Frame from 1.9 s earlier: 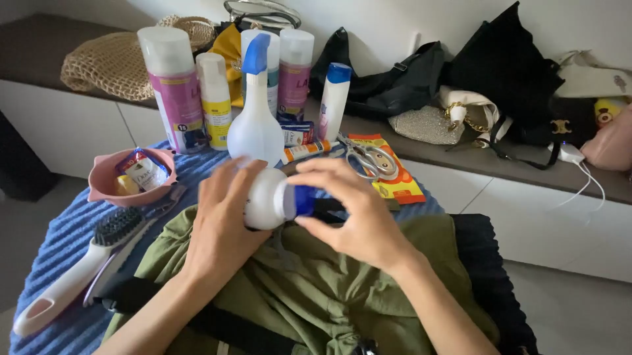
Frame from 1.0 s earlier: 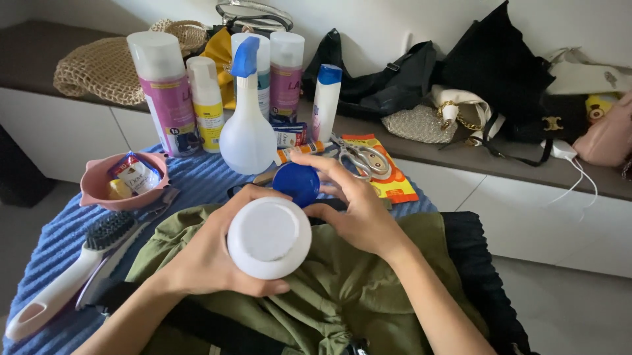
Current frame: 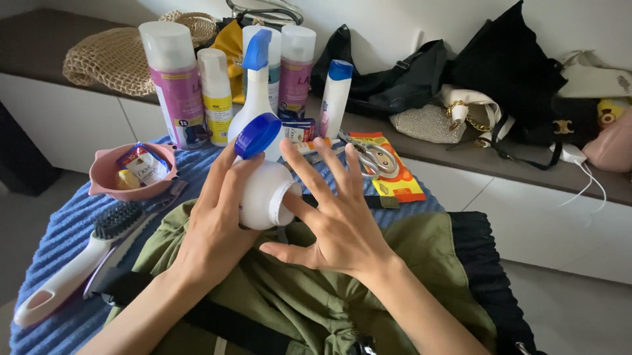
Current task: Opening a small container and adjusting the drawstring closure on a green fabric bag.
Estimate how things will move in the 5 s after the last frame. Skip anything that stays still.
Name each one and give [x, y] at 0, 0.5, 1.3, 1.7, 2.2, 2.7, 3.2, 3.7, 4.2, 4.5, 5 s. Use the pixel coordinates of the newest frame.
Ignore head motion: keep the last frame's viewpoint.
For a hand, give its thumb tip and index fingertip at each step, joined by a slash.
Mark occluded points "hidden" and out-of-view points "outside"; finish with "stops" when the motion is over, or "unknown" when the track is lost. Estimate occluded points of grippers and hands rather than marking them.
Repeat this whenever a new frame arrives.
small white plastic jar: [265, 195] [285, 212] [263, 200] [262, 204] [263, 211] [261, 200] [326, 174] [334, 175] stops
blue jar lid: [258, 135] [284, 153] [290, 194] [284, 207] [282, 213] [282, 192] [338, 160] stops
green fabric drawstring bag: [318, 293] [318, 293] [318, 293] [318, 293] [318, 293] [318, 293] [318, 293] [297, 295] [298, 300] stops
left hand: [272, 215]/[259, 158] [278, 243]/[282, 163] [286, 230]/[260, 163] [276, 229]/[260, 163] [272, 234]/[268, 174] [271, 228]/[254, 163] [322, 272]/[313, 256] outside outside outside outside
right hand: [263, 248]/[279, 200] [376, 157]/[362, 135] [286, 218]/[297, 149] [287, 232]/[283, 157] [322, 222]/[261, 208] [272, 211]/[317, 128] [326, 169]/[347, 132] [426, 250]/[407, 235] [415, 339]/[370, 342] [410, 351]/[367, 344] [417, 348]/[367, 341]

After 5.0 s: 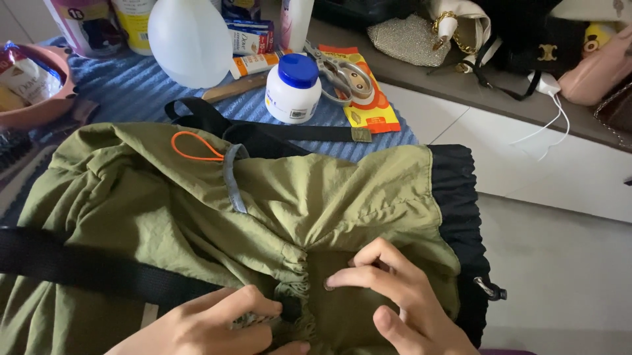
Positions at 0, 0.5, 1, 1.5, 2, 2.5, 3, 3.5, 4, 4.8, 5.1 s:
green fabric drawstring bag: [254, 243] [252, 245] [250, 247] [253, 249] [253, 252] [252, 260] [253, 263] [252, 261] [251, 256] [246, 263] [243, 268]
left hand: [278, 349]/[309, 342] [280, 351]/[299, 348] [275, 354]/[301, 343] outside/[304, 343] outside/[296, 345] [297, 294]/[236, 309] [295, 300]/[242, 326] [290, 288]/[306, 295] [286, 281]/[296, 284] [284, 284]/[288, 297] [309, 338]/[302, 307]
right hand: [381, 297]/[326, 283] [389, 347]/[328, 292] outside/[333, 289] outside/[339, 286] outside/[352, 274] [460, 353]/[395, 266] outside/[338, 309] outside/[313, 322] outside/[298, 294] outside/[321, 305] outside/[347, 308]

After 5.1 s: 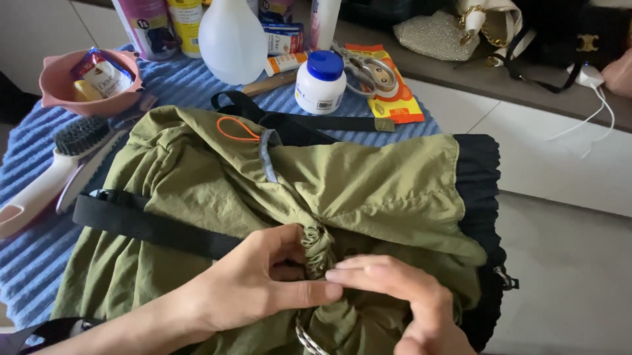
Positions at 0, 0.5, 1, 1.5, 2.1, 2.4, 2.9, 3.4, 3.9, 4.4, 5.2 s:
left hand: [336, 291]/[330, 268] [327, 295]/[320, 286] [318, 292]/[308, 233] [330, 288]/[347, 245] [328, 290]/[345, 243] [327, 288]/[343, 244] stops
right hand: [410, 346]/[370, 261] [391, 332]/[351, 256] [354, 347]/[335, 297] [397, 317]/[330, 268] [403, 341]/[352, 278] outside/[331, 275] [403, 347]/[353, 275] outside/[347, 275] outside/[369, 264] outside/[352, 263] outside/[354, 295]

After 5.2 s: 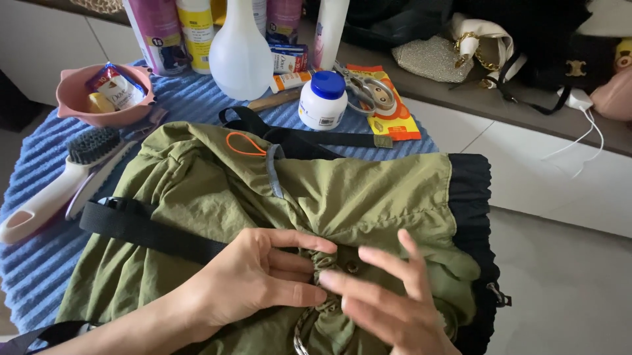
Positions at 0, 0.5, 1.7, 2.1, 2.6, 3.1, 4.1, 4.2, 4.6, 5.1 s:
left hand: [325, 295]/[340, 256] [327, 296]/[341, 257] [340, 297]/[338, 268] [327, 266]/[334, 256] [295, 251]/[277, 261] [292, 228]/[272, 242] outside/[355, 253] [363, 323]/[336, 273] [350, 296]/[352, 261] [339, 305]/[360, 258]
right hand: outside/[352, 299] outside/[377, 294] outside/[430, 246] [391, 270]/[363, 247] [461, 354]/[433, 252] [470, 352]/[437, 249] [472, 349]/[450, 254] [471, 342]/[441, 250] [472, 329]/[416, 268] [429, 331]/[346, 283]

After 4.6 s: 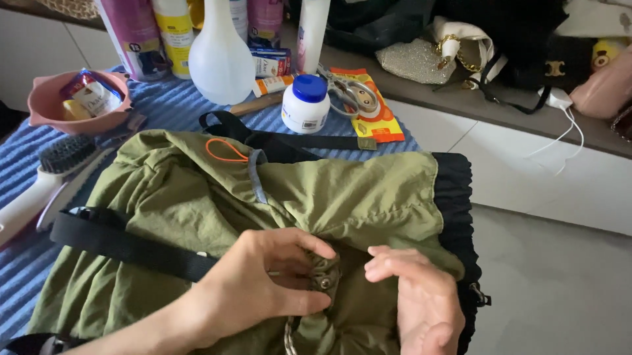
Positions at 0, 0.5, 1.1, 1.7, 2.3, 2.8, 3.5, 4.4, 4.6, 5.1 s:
left hand: [330, 299]/[333, 263] [319, 309]/[341, 260] [320, 305]/[340, 254] [321, 305]/[342, 253] [320, 305]/[340, 252] [319, 305]/[339, 252] [320, 290]/[338, 244] [322, 299]/[338, 248] stops
right hand: [447, 328]/[395, 268] [401, 331]/[325, 285] outside/[343, 268] [408, 349]/[363, 275] outside/[336, 285] outside/[344, 282] outside/[342, 289] outside/[348, 273] outside/[365, 275] outside/[352, 283]

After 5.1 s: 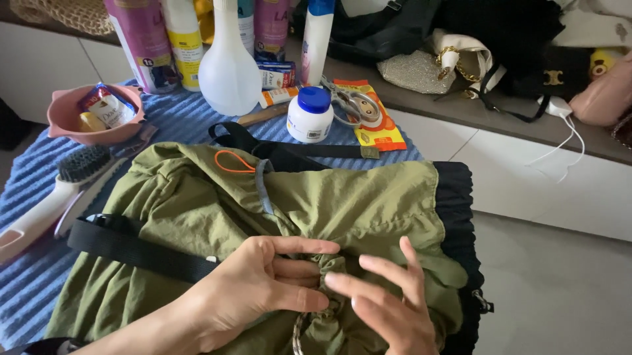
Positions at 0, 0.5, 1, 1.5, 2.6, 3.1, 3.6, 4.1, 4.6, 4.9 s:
green fabric drawstring bag: [274, 254] [272, 258] [274, 258] [261, 260] [261, 284] [263, 281] stops
left hand: [328, 303]/[344, 251] [327, 301]/[344, 250] [324, 293]/[339, 242] [322, 289]/[336, 234] [327, 299]/[333, 238] [321, 298]/[340, 245] [321, 296]/[341, 244] [323, 298]/[341, 245] [320, 299]/[340, 247] [321, 298]/[341, 250]
right hand: outside/[359, 286] [362, 354]/[361, 275] [397, 338]/[377, 261] [361, 334]/[338, 270] [406, 335]/[367, 265] [390, 344]/[361, 279] outside/[355, 295] [401, 336]/[375, 272] [428, 336]/[387, 273] outside/[371, 283]

